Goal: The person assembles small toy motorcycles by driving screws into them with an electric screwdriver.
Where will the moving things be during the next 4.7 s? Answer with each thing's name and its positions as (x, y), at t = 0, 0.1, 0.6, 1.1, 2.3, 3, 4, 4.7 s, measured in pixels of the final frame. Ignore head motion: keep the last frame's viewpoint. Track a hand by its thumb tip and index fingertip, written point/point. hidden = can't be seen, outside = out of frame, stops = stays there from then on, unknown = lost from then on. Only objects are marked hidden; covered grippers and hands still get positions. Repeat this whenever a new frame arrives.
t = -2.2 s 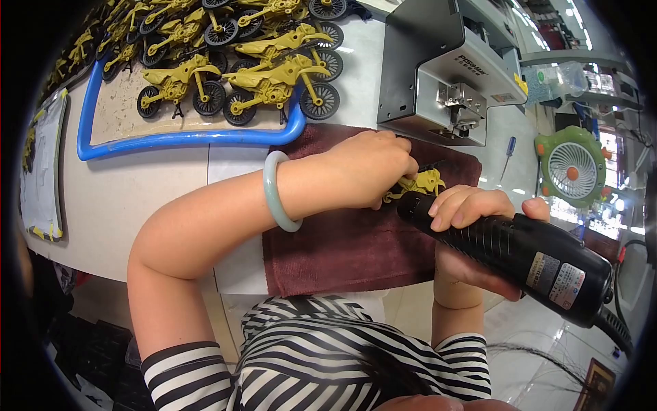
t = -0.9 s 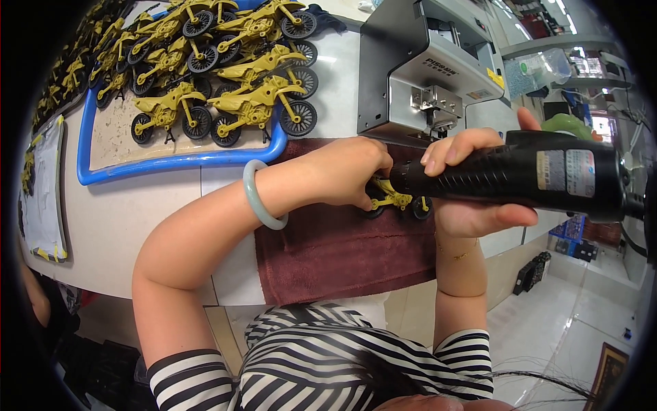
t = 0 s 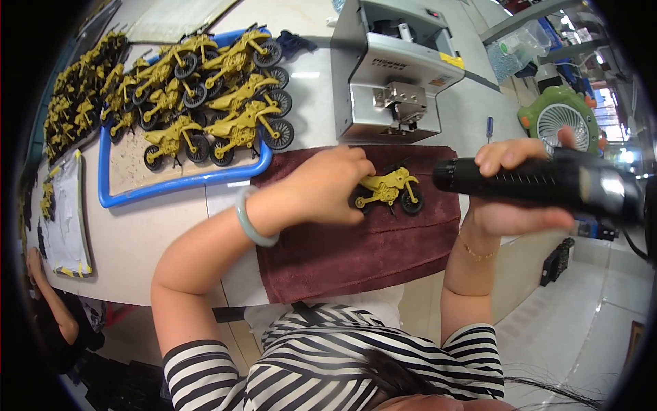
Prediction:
black electric screwdriver: (539, 185) (526, 156) (510, 154) (497, 151) (515, 160) (509, 82) (507, 195) (500, 185)
yellow toy motorcycle: (385, 189) (387, 190) (262, 229) (184, 348) hidden hidden hidden hidden
yellow toy motorcycle: (160, 72) (160, 72) (160, 72) (160, 72) (379, 193) (380, 192) (383, 197) (383, 197)
left hand: (356, 210)/(369, 175) (364, 212)/(370, 183) (252, 267)/(293, 210) (180, 365)/(178, 340) (367, 211)/(365, 189) (365, 208)/(372, 188) stops
right hand: (572, 254)/(561, 121) (552, 183)/(529, 116) (529, 167)/(505, 122) (519, 163)/(497, 120) (510, 175)/(520, 124) (532, 118)/(500, 41) (517, 257)/(514, 128) (515, 251)/(505, 126)

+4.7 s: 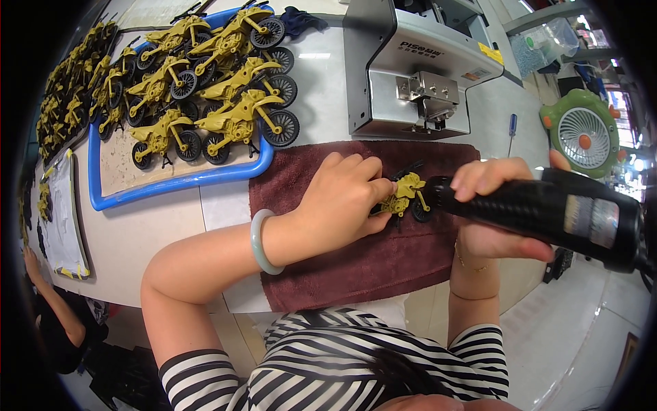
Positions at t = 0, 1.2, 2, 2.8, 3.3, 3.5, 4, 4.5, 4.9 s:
black electric screwdriver: (539, 211) (514, 188) (527, 229) (530, 231) (538, 214) (532, 178) (585, 169) (575, 166) (546, 240)
left hand: (378, 214)/(388, 193) (385, 204)/(380, 173) (383, 205)/(386, 195) stops
right hand: (545, 288)/(550, 141) (532, 253)/(530, 130) (560, 297)/(579, 179) (562, 304)/(580, 177) (537, 295)/(554, 142) (534, 238)/(505, 109) (608, 256)/(591, 92) (605, 234)/(579, 95) (544, 303)/(561, 175)

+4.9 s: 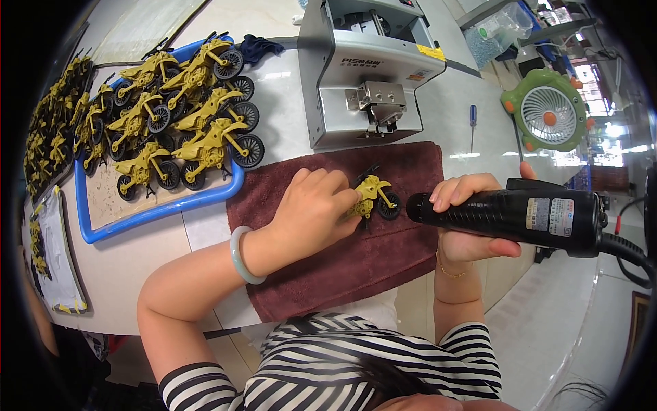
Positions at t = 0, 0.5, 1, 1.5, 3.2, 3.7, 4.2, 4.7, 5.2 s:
black electric screwdriver: (508, 216) (495, 216) (507, 78) (489, 209) (460, 235) (438, 251) (446, 239) (506, 82) (444, 170)
left hand: (350, 218)/(355, 200) (351, 219)/(356, 200) (352, 219)/(356, 200) (352, 219)/(355, 200) (351, 222)/(354, 201) (348, 219)/(354, 198) (346, 217)/(349, 200) (347, 238)/(359, 209) (352, 245)/(358, 215)
right hand: (517, 275)/(516, 152) (504, 268)/(495, 165) (556, 131)/(465, 45) (512, 281)/(497, 130) (485, 294)/(477, 150) (447, 319)/(428, 183) (491, 306)/(483, 160) (564, 124)/(508, 21) (468, 234)/(446, 76)

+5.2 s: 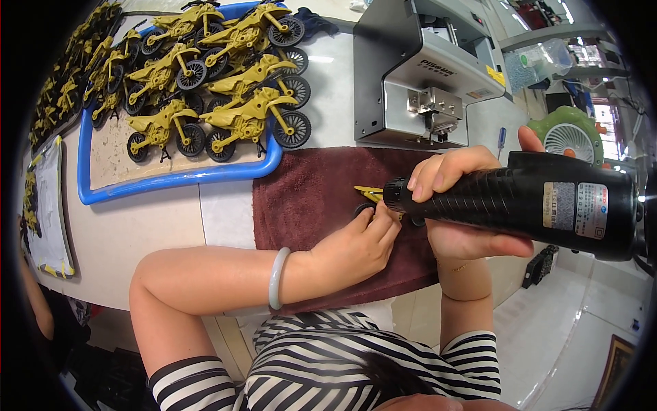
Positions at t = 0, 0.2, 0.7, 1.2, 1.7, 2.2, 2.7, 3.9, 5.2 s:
black electric screwdriver: (513, 200) (502, 189) (504, 172) (528, 185) (525, 185) (523, 186) (552, 179) (530, 187) (538, 241)
yellow toy motorcycle: (391, 200) (389, 200) (390, 200) (320, 252) hidden hidden hidden hidden hidden
yellow toy motorcycle: (160, 75) (160, 75) (160, 75) (160, 75) (160, 75) (156, 68) (397, 200) (393, 200) (399, 198)
left hand: (376, 246)/(388, 217) (377, 248)/(386, 221) (376, 246)/(381, 223) (283, 278)/(302, 245) (155, 282)/(151, 279) (132, 94)/(138, 64) (375, 212)/(378, 186) (379, 214)/(388, 193) (378, 213)/(387, 194)
right hand: (535, 263)/(520, 110) (517, 244)/(490, 100) (523, 242)/(469, 103) (532, 216)/(522, 149) (538, 214)/(521, 150) (538, 212)/(526, 154) (567, 212)/(552, 131) (533, 238)/(506, 125) (550, 301)/(559, 184)

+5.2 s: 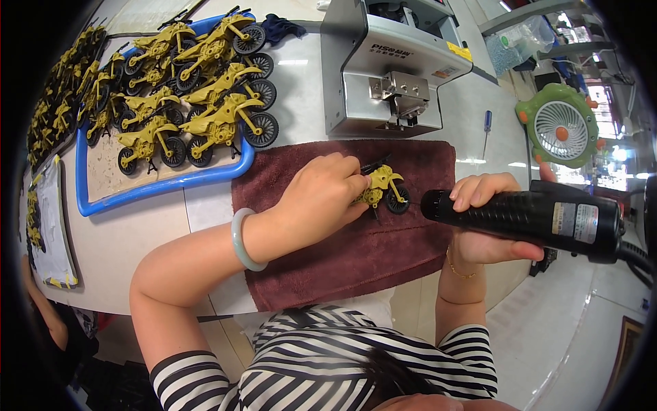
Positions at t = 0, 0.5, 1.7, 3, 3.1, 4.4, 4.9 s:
black electric screwdriver: (524, 217) (509, 226) (507, 217) (482, 225) (482, 228) (493, 247) (464, 244)
yellow toy motorcycle: (376, 187) (378, 188) (384, 184) (379, 188) (379, 190) (389, 189) (388, 189)
right hand: (544, 282)/(541, 154) (513, 286)/(512, 179) (541, 266)/(539, 161) (510, 296)/(510, 166) (510, 298)/(508, 170) (529, 321)/(540, 186) (486, 316)/(481, 181)

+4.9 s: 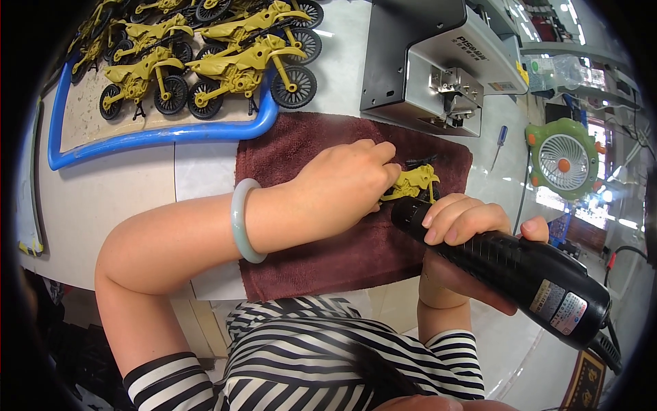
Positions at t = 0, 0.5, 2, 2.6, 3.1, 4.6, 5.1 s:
black electric screwdriver: (505, 267) (575, 219) (536, 168) (524, 188) (521, 192) (604, 130) (558, 211)
yellow toy motorcycle: (410, 184) (418, 186) (397, 178) (198, 282) hidden hidden hidden
left hand: (367, 202)/(391, 170) (373, 214)/(394, 177) (375, 249)/(400, 199) (182, 303)/(192, 262) unknown
right hand: (509, 336)/(536, 213) (597, 299)/(628, 185) (544, 252)/(521, 104) (542, 214)/(513, 162) (536, 222)/(531, 159) (615, 196)/(588, 66) (571, 277)/(558, 135)

